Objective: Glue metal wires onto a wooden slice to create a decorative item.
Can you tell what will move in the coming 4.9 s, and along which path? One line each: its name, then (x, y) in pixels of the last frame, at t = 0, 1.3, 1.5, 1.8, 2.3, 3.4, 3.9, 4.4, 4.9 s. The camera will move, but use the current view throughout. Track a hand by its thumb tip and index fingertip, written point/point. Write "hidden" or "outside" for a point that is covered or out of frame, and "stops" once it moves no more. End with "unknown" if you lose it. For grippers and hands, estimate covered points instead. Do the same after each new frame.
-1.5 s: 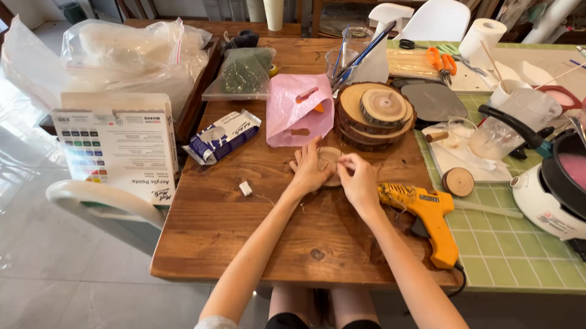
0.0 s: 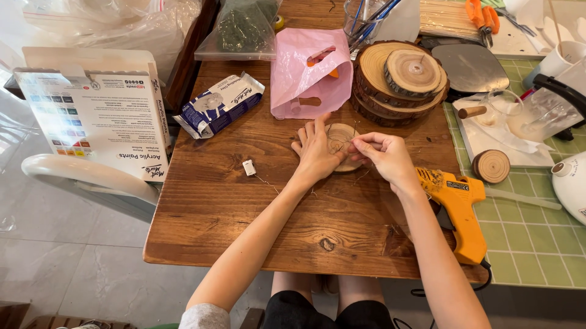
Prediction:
right hand: (358, 140)/(352, 142) (350, 141)/(348, 137) (350, 139)/(348, 136) (351, 139)/(348, 136) (353, 141)/(349, 135) (351, 146)/(348, 140) (352, 141)/(348, 135) (355, 142)/(352, 142) (444, 143)/(439, 132)

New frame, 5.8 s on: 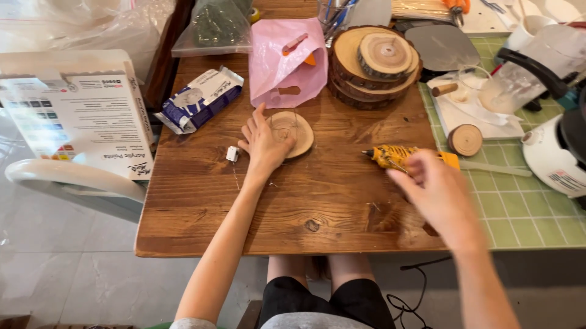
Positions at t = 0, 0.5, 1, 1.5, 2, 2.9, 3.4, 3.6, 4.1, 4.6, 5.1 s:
yellow hot glue gun: (410, 158) (439, 166) (429, 138) (422, 135) stops
pale round wooden slice: (289, 133) (289, 135) (293, 138) (301, 140) stops
thin metal wire with white battery box: (283, 133) (283, 136) (287, 138) (296, 141) stops
left hand: (294, 141)/(260, 103) (295, 142)/(261, 105) (299, 144)/(265, 109) (308, 148)/(275, 110) (307, 147)/(276, 109) (279, 131)/(284, 124) (289, 142)/(298, 135) (287, 143)/(292, 140) (286, 142)/(292, 139) (287, 143)/(293, 141) (293, 141)/(299, 130)
right hand: (389, 176)/(412, 163) (420, 189)/(446, 160) (420, 164)/(448, 135) (316, 168)/(311, 157) (320, 141)/(320, 129) (310, 148)/(313, 144) stops

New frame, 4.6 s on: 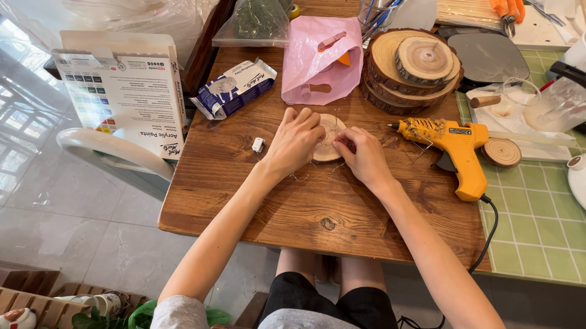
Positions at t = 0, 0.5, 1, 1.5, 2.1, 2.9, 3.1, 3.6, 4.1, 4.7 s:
left hand: (312, 139)/(318, 137) (319, 138)/(325, 127) (330, 150)/(329, 144) (332, 154)/(332, 145) (328, 155)/(330, 147) stops
right hand: (335, 144)/(338, 140) (335, 144)/(338, 141) (336, 145)/(338, 140) (337, 145)/(338, 140) (348, 144)/(353, 136) (408, 126)/(401, 117) (354, 146)/(349, 134) (344, 145)/(345, 140) (555, 90)/(538, 103) (357, 147)/(352, 122)

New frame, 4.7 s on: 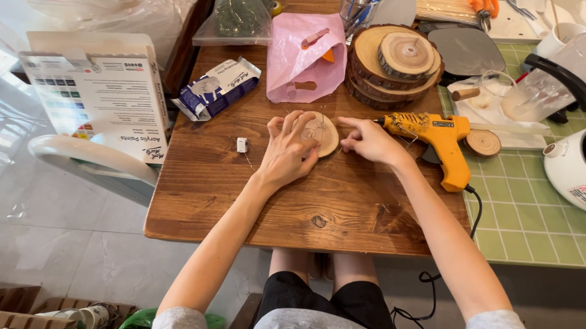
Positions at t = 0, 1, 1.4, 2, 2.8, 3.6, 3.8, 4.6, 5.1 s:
yellow hot glue gun: (440, 132) (441, 133) (452, 118) (415, 154) (383, 159) (381, 157) (381, 157) (379, 156) (389, 156)
right hand: (344, 144)/(338, 119) (440, 162)/(468, 146) (440, 166)/(449, 141) (410, 190)/(399, 152) (387, 188)/(381, 175) (384, 188)/(380, 176) (384, 187)/(380, 177) (384, 187)/(381, 178) (388, 188)/(382, 173)

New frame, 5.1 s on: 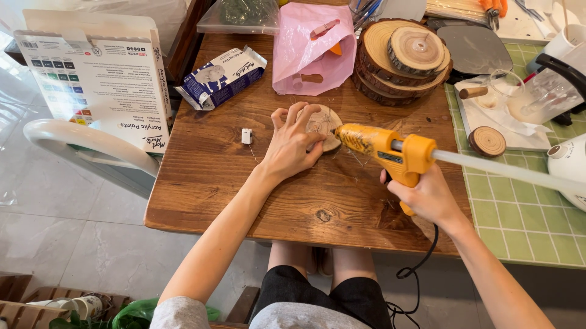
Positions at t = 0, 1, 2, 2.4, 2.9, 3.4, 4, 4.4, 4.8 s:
yellow hot glue gun: (394, 152) (461, 152) (452, 154) stops
left hand: (320, 145)/(322, 139) (320, 144)/(321, 139) (320, 146)/(321, 140) (320, 145)/(321, 139) (321, 145)/(321, 138) (321, 145)/(321, 139) (320, 146)/(321, 139) (320, 146)/(321, 136) (333, 114)/(344, 109)
right hand: (390, 184)/(385, 169) (458, 158)/(449, 157) (347, 139)/(349, 132) (340, 139)/(339, 132) (337, 144)/(333, 135) stops

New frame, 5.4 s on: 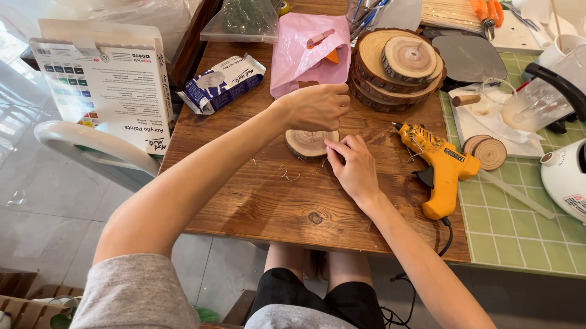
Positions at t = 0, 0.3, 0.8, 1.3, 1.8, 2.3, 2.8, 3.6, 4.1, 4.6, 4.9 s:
left hand: (327, 122)/(314, 117) (324, 123)/(314, 117) (320, 123)/(309, 119) (320, 127)/(306, 125) (326, 133)/(314, 132) (325, 136)/(316, 131) (328, 138)/(318, 135) (321, 137)/(319, 126) (321, 136)/(316, 129) stops

